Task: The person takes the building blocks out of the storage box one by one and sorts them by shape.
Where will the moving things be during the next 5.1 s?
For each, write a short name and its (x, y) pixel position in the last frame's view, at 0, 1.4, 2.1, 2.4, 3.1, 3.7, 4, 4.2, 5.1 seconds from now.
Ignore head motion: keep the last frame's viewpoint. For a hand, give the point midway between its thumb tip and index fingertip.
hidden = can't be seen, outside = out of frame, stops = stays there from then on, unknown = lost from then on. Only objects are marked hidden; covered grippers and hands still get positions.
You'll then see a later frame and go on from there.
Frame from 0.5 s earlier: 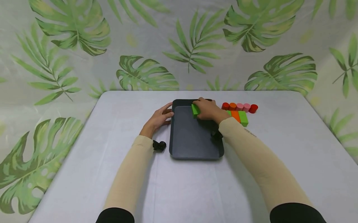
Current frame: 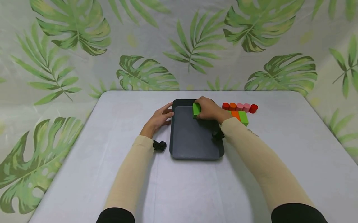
green rectangular block: (197, 110) (225, 106) (261, 115) (257, 117) (253, 118) (251, 118) (251, 118) (250, 118) hidden
right hand: (198, 109) (226, 106) (260, 115) (258, 117) (253, 119) (251, 120) (251, 120) (251, 120) (218, 105)

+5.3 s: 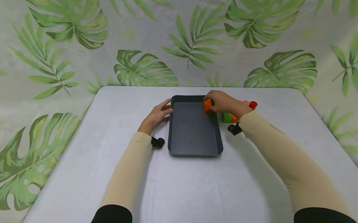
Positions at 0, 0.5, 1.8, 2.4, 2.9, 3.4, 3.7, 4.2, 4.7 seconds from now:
orange rectangular block: (208, 106) (206, 106) (211, 101) (263, 106) (267, 113) (262, 116) (260, 116) stops
right hand: (209, 104) (208, 105) (211, 101) (261, 106) (266, 113) (260, 116) stops

